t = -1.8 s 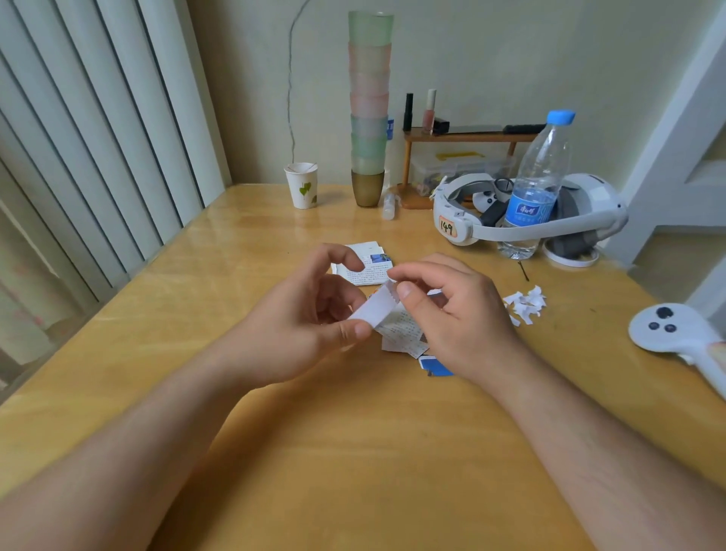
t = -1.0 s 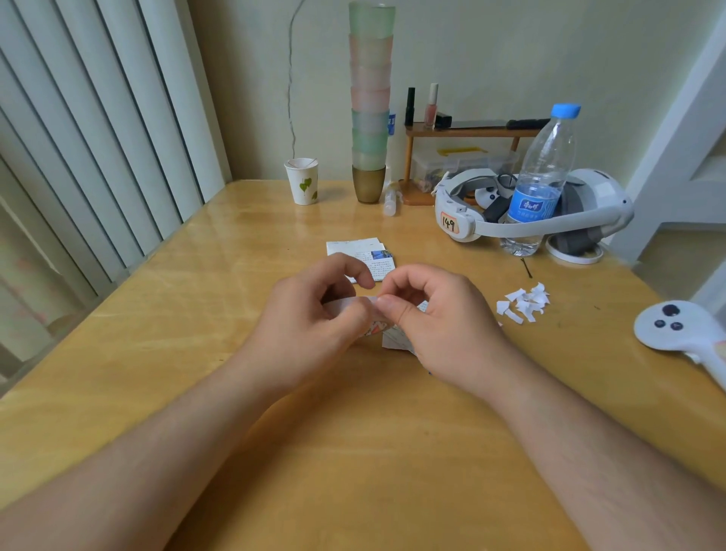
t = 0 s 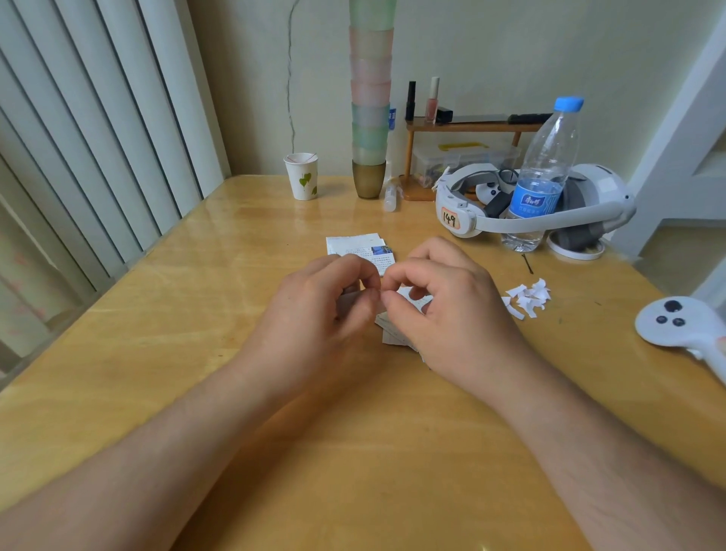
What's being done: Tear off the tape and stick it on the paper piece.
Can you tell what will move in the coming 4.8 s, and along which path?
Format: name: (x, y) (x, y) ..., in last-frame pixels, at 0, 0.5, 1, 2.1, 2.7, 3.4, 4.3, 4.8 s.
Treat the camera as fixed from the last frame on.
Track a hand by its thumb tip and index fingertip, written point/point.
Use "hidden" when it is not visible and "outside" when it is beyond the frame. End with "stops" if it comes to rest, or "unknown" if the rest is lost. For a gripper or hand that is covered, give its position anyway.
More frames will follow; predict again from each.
roll of white double-sided tape: (356, 304) (360, 316) (332, 278) (266, 319) stops
small piece of tape with white backing: hidden hidden hidden (377, 259) (374, 260) (397, 279) (406, 273) (405, 276)
left hand: (371, 293)/(376, 293) (374, 275)/(378, 291) (325, 247)/(331, 254) (360, 254)/(382, 266) (372, 266)/(381, 267) (366, 276)/(408, 285) (356, 256)/(416, 281) (357, 256)/(418, 283)
right hand: (385, 293)/(383, 300) (386, 285)/(383, 288) (379, 294)/(380, 296) (403, 269)/(370, 263) (413, 262)/(399, 237) (402, 273)/(393, 273) (414, 259)/(403, 262) (416, 268)/(414, 269)

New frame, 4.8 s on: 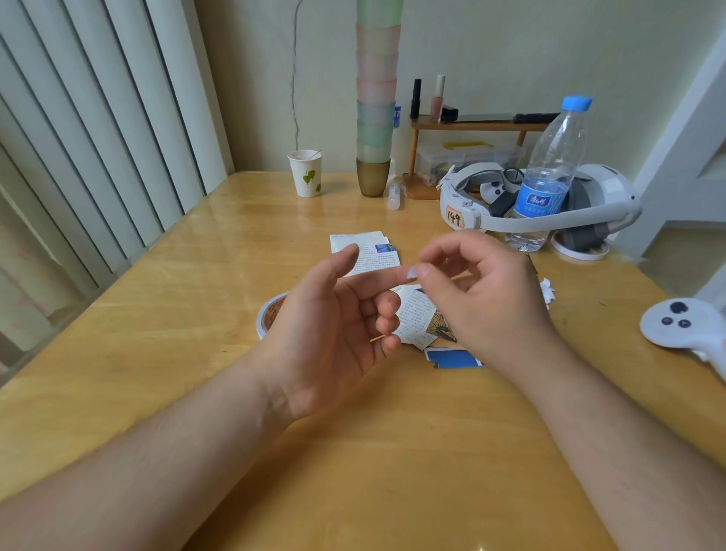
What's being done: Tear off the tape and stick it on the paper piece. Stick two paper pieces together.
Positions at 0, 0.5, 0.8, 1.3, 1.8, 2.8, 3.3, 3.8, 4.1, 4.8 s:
small piece of tape with white backing: (412, 274) (410, 270) (412, 271) (415, 267) (416, 265) (443, 253) (524, 290) (538, 270) (537, 277) hidden
left hand: (364, 253)/(425, 281) (358, 246)/(424, 275) (366, 248)/(430, 277) (375, 257)/(429, 274) (368, 255)/(425, 274) (363, 256)/(415, 279) (426, 299)/(451, 313) (409, 285)/(430, 293) (405, 281)/(428, 289) (413, 289)/(429, 289)
right hand: (422, 266)/(421, 266) (422, 272)/(416, 273) (424, 274)/(421, 276) (427, 271)/(422, 277) (423, 273)/(421, 279) (450, 256)/(449, 262) (530, 289)/(531, 284) (550, 260)/(531, 262) (561, 266)/(532, 273) (495, 262)/(488, 274)

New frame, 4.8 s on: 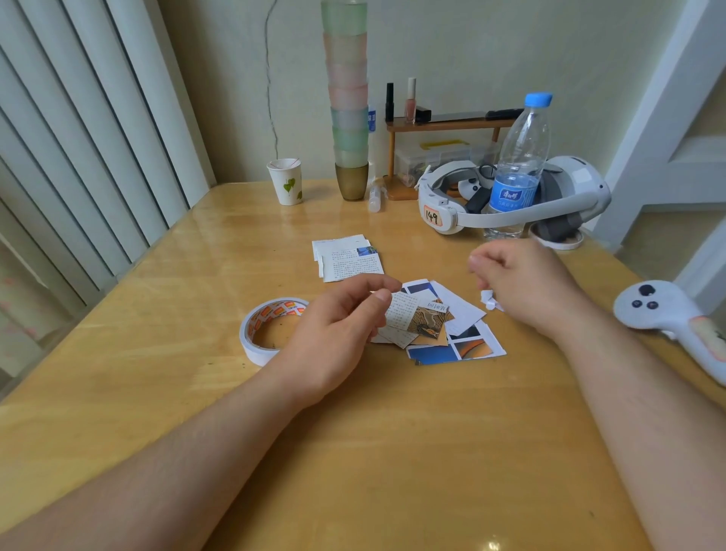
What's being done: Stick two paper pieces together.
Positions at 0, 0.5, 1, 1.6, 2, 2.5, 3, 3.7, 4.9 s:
paper piece with text and brown picture: (413, 316) (402, 314) (411, 292) (389, 280) (388, 280) (400, 275) (407, 295) (408, 268) (402, 261)
left hand: (387, 290)/(404, 289) (354, 294)/(364, 274) (375, 308)/(390, 272) (368, 292)/(375, 259) (388, 317)/(399, 269) (391, 319)/(394, 275) (394, 339)/(397, 296) (389, 346)/(399, 257) (422, 348)/(382, 237)
right hand: (470, 258)/(463, 271) (407, 316)/(431, 300) (424, 265)/(413, 256) (401, 271)/(398, 271) (414, 271)/(398, 267) (418, 266)/(403, 267) (415, 277)/(416, 292) (422, 248)/(411, 249) (407, 258)/(392, 258)

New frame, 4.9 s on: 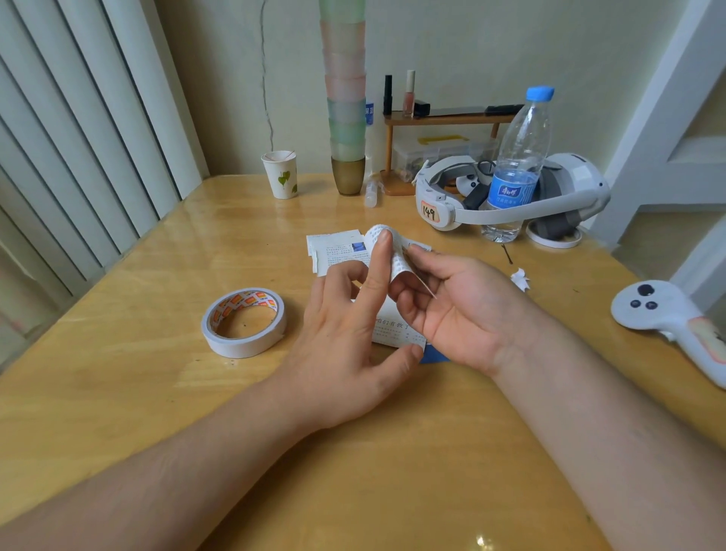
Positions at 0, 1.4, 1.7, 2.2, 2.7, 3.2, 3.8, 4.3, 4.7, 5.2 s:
paper piece with text and brown picture: (397, 255) (386, 278) (357, 272) (353, 266) (355, 266) (358, 265) (363, 268) (362, 267) (369, 268) (371, 244)
white paper piece with printed heading: (396, 326) (396, 326) (386, 321) (391, 323) (424, 323) (437, 308) (437, 278) (424, 270) (399, 305) (368, 280)
left hand: (417, 346)/(377, 231) (358, 283)/(368, 277) (335, 277)/(340, 266) (328, 273)/(336, 262) (330, 274)/(338, 264) (333, 274)/(340, 264) (337, 276)/(345, 269) (341, 276)/(346, 267) (342, 279)/(351, 267) (355, 282)/(365, 263)
right hand: (403, 253)/(387, 253) (406, 246)/(398, 277) (407, 303)/(416, 297) (404, 322)/(414, 299) (437, 296)/(441, 299) (443, 289)/(443, 275) (476, 259)/(453, 237) (442, 264)/(445, 239) (429, 292)/(429, 284) (400, 274)/(398, 265)

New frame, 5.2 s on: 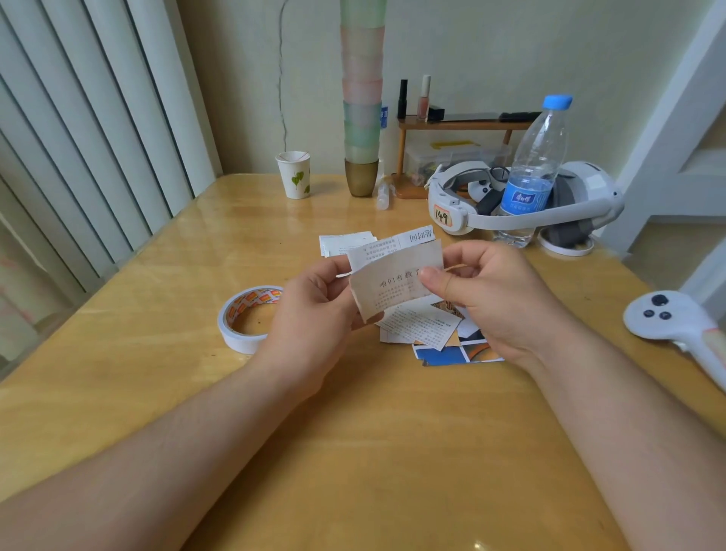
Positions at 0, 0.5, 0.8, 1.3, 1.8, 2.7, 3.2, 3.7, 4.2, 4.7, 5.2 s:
paper piece with text and brown picture: (389, 245) (408, 304) (410, 306) hidden hidden hidden hidden hidden hidden hidden hidden
left hand: (372, 283)/(382, 264) (367, 285)/(391, 268) (362, 290)/(392, 270) (371, 276)/(388, 273) (371, 281)/(388, 268) (373, 286)/(390, 269) (385, 286)/(398, 281) (383, 286)/(390, 292) (392, 294)/(401, 297) (382, 286)/(404, 290) (385, 282)/(393, 298)
right hand: (417, 277)/(415, 267) (419, 270)/(424, 270) (421, 273)/(428, 273) (421, 277)/(428, 277) (420, 277)/(426, 277) (403, 290)/(396, 278) (395, 294)/(385, 282) (398, 289)/(396, 294) (404, 288)/(400, 294) (398, 293)/(389, 299) (400, 300)/(389, 291)

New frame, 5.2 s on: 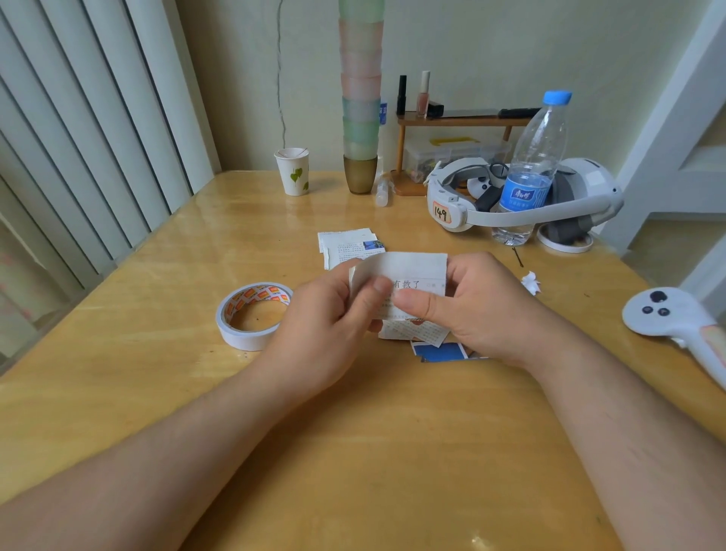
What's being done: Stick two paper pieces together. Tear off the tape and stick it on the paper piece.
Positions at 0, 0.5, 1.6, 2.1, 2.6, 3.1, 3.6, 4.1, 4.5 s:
roll of white double-sided tape: (255, 315) (255, 315) (255, 315) (255, 315) (255, 315) (255, 315) (273, 305) (364, 257) (346, 259)
white paper piece with printed heading: (399, 285) (399, 292) (379, 267) (351, 232) (347, 241) (359, 247) stops
left hand: (382, 279)/(391, 294) (392, 291)/(394, 299) (359, 256)/(370, 265) (306, 238)/(310, 219) (325, 260)/(344, 251) (347, 268)/(344, 277) (300, 318)/(322, 289) (358, 306)/(346, 239) (363, 309)/(349, 247)
right hand: (398, 296)/(387, 287) (401, 289)/(396, 298) (410, 273)/(400, 277) (375, 231)/(380, 234) (374, 243)/(387, 250) (406, 253)/(398, 262) (420, 283)/(410, 294) (379, 282)/(367, 256) (369, 292)/(367, 283)

